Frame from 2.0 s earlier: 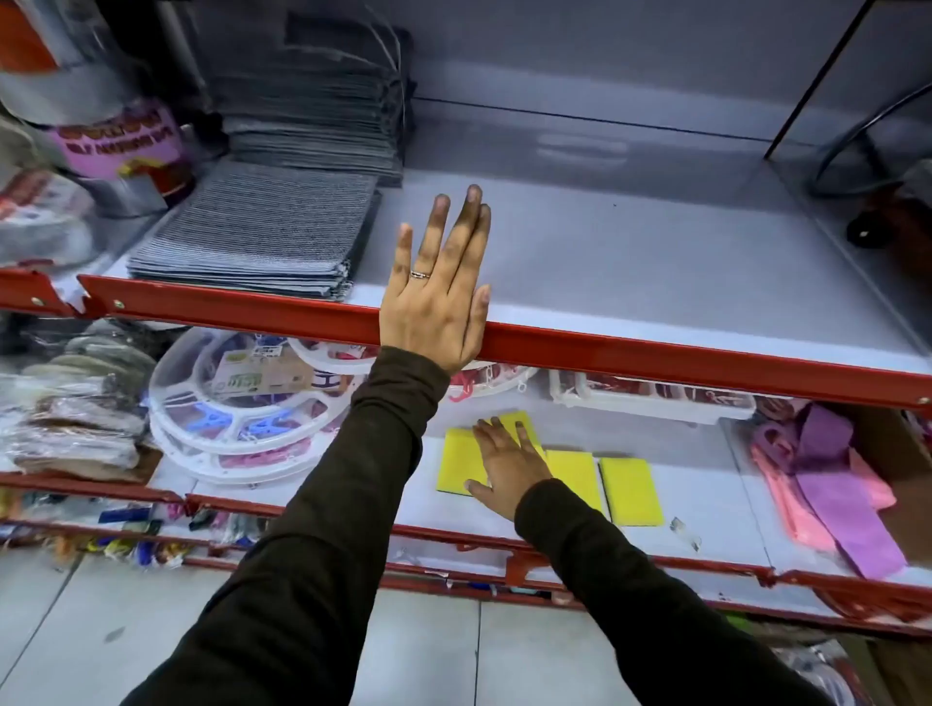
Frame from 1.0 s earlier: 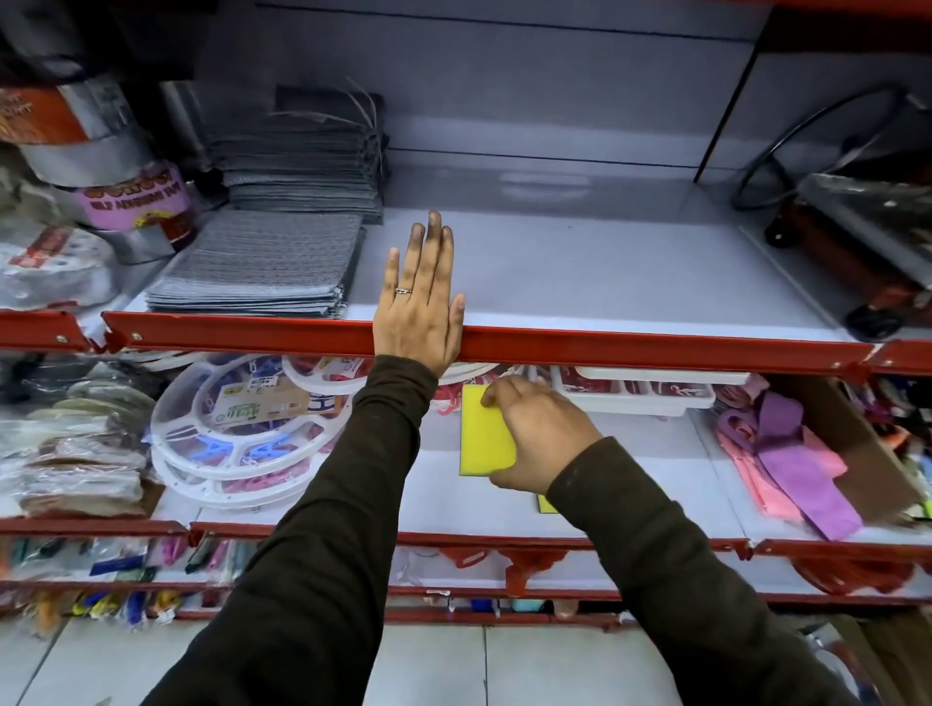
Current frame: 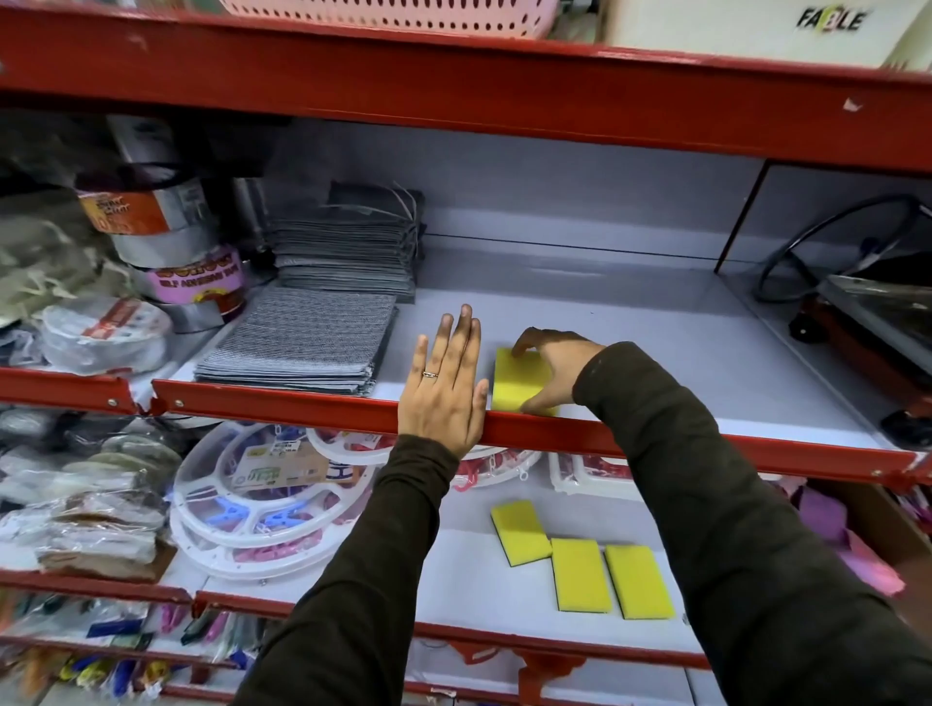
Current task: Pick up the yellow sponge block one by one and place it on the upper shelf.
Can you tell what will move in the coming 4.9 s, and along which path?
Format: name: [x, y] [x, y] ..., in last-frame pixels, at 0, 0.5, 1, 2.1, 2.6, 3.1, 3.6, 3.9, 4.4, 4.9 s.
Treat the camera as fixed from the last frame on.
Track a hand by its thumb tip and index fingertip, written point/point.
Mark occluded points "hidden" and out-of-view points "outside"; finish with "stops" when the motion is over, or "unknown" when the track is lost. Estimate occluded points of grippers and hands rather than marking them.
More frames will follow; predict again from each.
yellow sponge block: [520, 531] [520, 531] [520, 531] [548, 514] [608, 378] [597, 391] stops
yellow sponge block: [580, 574] [580, 574] [580, 574] [580, 574] [580, 574] [580, 574] [580, 574] [580, 574] [589, 574] [599, 535]
right hand: [524, 409]/[520, 354] [553, 479]/[541, 439] [537, 551]/[516, 492] [543, 572]/[539, 464] [598, 413]/[601, 331] [591, 413]/[579, 347] [609, 568]/[585, 497] [608, 619]/[579, 530] [604, 621]/[581, 527] [618, 598]/[598, 482]

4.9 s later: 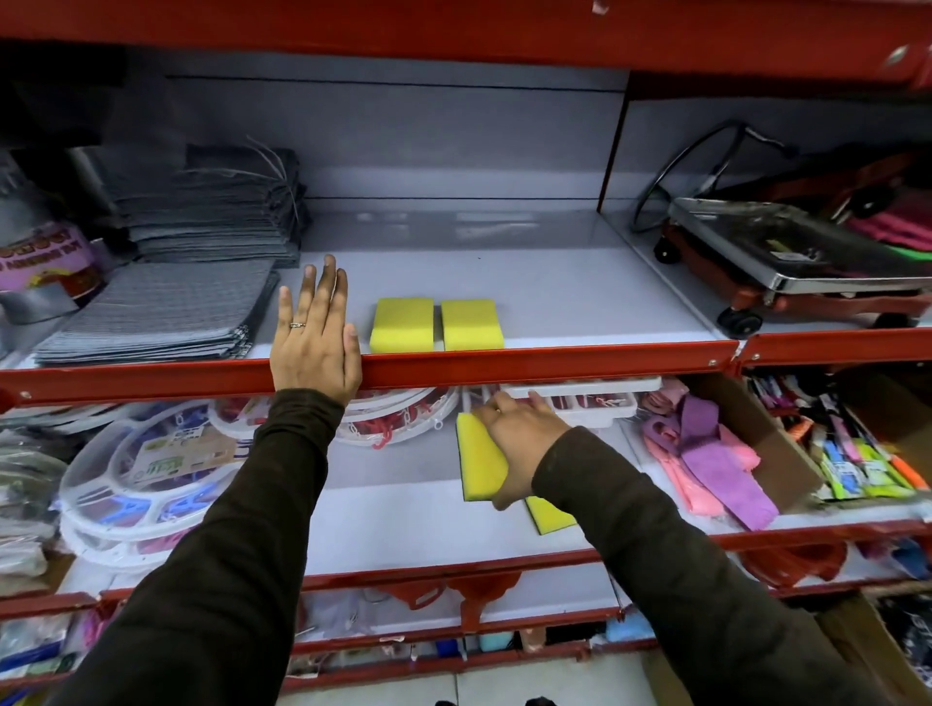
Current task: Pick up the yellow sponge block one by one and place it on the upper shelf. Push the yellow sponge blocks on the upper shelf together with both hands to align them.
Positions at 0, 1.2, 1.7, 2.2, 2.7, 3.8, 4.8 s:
yellow sponge block: [485, 456] [531, 322] stops
yellow sponge block: [550, 512] [550, 512] [550, 512] [542, 499] [531, 475] [590, 318] [594, 318]
left hand: [346, 321]/[330, 270] [347, 322]/[333, 273] [346, 319]/[329, 269] [346, 320]/[330, 267] [347, 321]/[332, 269] [348, 322]/[335, 274] [423, 381]/[403, 345]
right hand: [497, 503]/[478, 408] [541, 338]/[523, 300] [555, 486]/[535, 435] [567, 528]/[535, 461] [538, 515]/[525, 444] [599, 344]/[569, 279] [476, 377]/[460, 342]

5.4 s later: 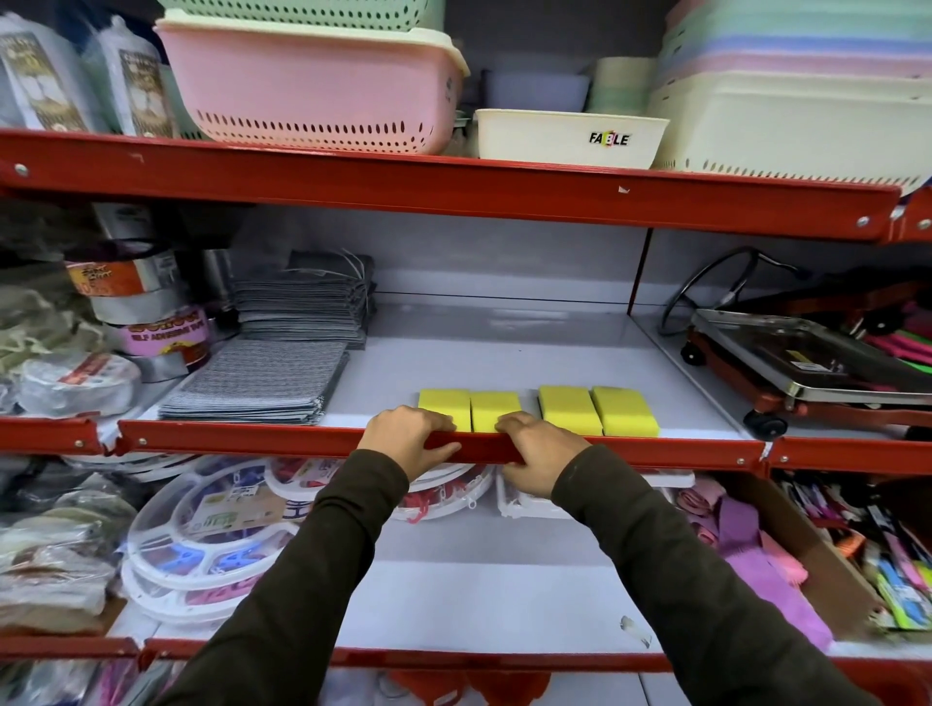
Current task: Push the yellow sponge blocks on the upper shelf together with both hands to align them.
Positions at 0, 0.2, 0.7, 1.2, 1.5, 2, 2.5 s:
yellow sponge block: [569, 409] [569, 409] [569, 409] [571, 409] [555, 408] [548, 409] [548, 412]
yellow sponge block: [625, 410] [625, 410] [625, 410] [626, 410] [612, 410] [601, 412] [601, 412]
left hand: [459, 440]/[452, 420] [461, 441]/[452, 421] [472, 448]/[457, 416] [597, 473]/[584, 401] [593, 479]/[576, 412] [590, 482]/[568, 415] [593, 481]/[566, 422]
right hand: [509, 468]/[506, 431] [501, 470]/[507, 438] [497, 472]/[497, 422] [614, 455]/[620, 404] [609, 466]/[610, 417] [598, 474]/[594, 423] [594, 480]/[595, 427]

